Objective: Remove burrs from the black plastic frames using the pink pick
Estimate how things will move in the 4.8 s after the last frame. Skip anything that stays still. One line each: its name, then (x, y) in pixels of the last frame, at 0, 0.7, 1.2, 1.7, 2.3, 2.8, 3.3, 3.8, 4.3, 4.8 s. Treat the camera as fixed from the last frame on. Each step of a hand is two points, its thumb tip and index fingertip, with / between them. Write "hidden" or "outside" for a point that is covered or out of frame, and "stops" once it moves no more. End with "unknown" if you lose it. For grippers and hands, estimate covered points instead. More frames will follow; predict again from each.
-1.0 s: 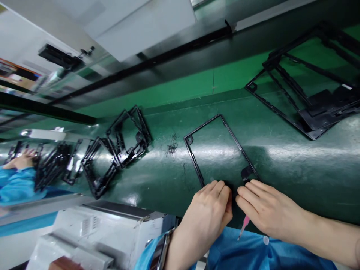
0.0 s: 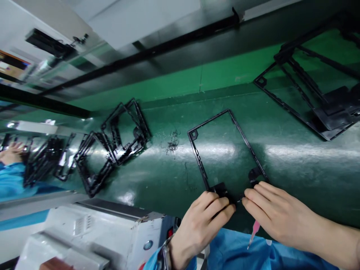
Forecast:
left hand: (228, 210)/(235, 208) (228, 210)/(233, 208) (229, 209)/(228, 211) (233, 207)/(236, 207) (231, 209)/(234, 210) (231, 209)/(236, 207) (229, 201)/(234, 210) (221, 202)/(225, 210) (229, 203)/(232, 211) (227, 203)/(233, 214)

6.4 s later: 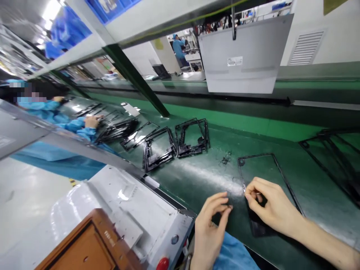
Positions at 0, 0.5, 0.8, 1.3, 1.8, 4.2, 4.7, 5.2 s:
black plastic frame: (269, 193) (269, 193) (269, 193) (268, 189) (280, 192) outside outside outside
pink pick: (251, 195) (288, 194) (295, 212) (305, 215) (352, 198) hidden hidden hidden
left hand: (230, 210)/(229, 201) (227, 189)/(232, 180) (228, 183)/(234, 172) (263, 235)/(272, 228) (293, 240)/(304, 224) unknown
right hand: (250, 193)/(251, 201) (295, 199)/(280, 194) (284, 209)/(277, 200) (296, 215)/(285, 205) (357, 210)/(336, 202) outside outside outside

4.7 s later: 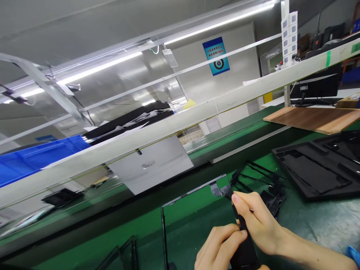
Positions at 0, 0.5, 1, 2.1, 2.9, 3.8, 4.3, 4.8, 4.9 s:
black plastic frame: (201, 229) (205, 236) (203, 241) (200, 238) (201, 239) (207, 226) (213, 218) (207, 223) (207, 224)
pink pick: hidden hidden (245, 227) (248, 219) (245, 224) (249, 212) (248, 210) stops
right hand: (232, 195)/(244, 219) (229, 203)/(245, 227) (224, 212)/(241, 234) (227, 206)/(244, 227) (225, 208)/(243, 230) (230, 198)/(245, 218) (232, 195)/(246, 214) stops

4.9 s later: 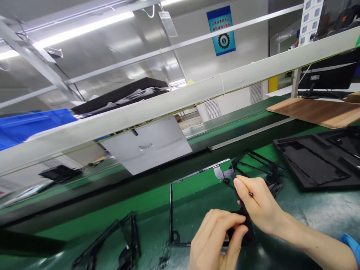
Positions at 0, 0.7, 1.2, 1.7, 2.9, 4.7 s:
black plastic frame: (206, 206) (200, 209) (208, 212) (208, 211) (208, 208) (207, 202)
pink pick: (251, 194) (249, 201) (250, 199) (248, 203) (250, 200) hidden
left hand: (238, 224)/(244, 225) (238, 224)/(246, 236) (239, 223)/(243, 230) (234, 226)/(241, 242) (236, 225)/(244, 238) (263, 235)/(247, 238)
right hand: (234, 179)/(247, 201) (233, 185)/(246, 206) (232, 182)/(247, 205) (231, 186)/(245, 208) (234, 184)/(248, 207) (238, 177)/(248, 201)

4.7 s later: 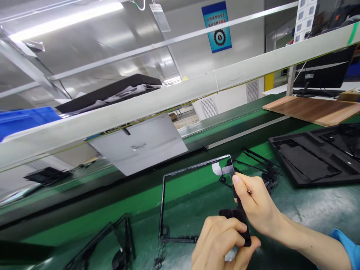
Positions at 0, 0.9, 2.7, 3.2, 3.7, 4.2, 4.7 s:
black plastic frame: (200, 202) (203, 194) (200, 194) (200, 201) (196, 199) stops
left hand: (257, 234)/(241, 237) (230, 224)/(237, 236) (256, 234)/(245, 227) unknown
right hand: (233, 176)/(243, 200) (233, 188)/(243, 208) (235, 175)/(243, 197) (236, 174)/(244, 200) (237, 176)/(243, 202) (236, 175)/(242, 199) (236, 174)/(242, 198)

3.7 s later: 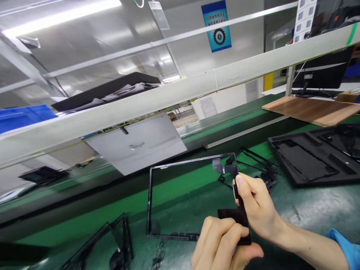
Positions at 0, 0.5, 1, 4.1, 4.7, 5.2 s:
black plastic frame: (195, 199) (197, 197) (197, 197) (192, 199) (200, 190) (196, 187)

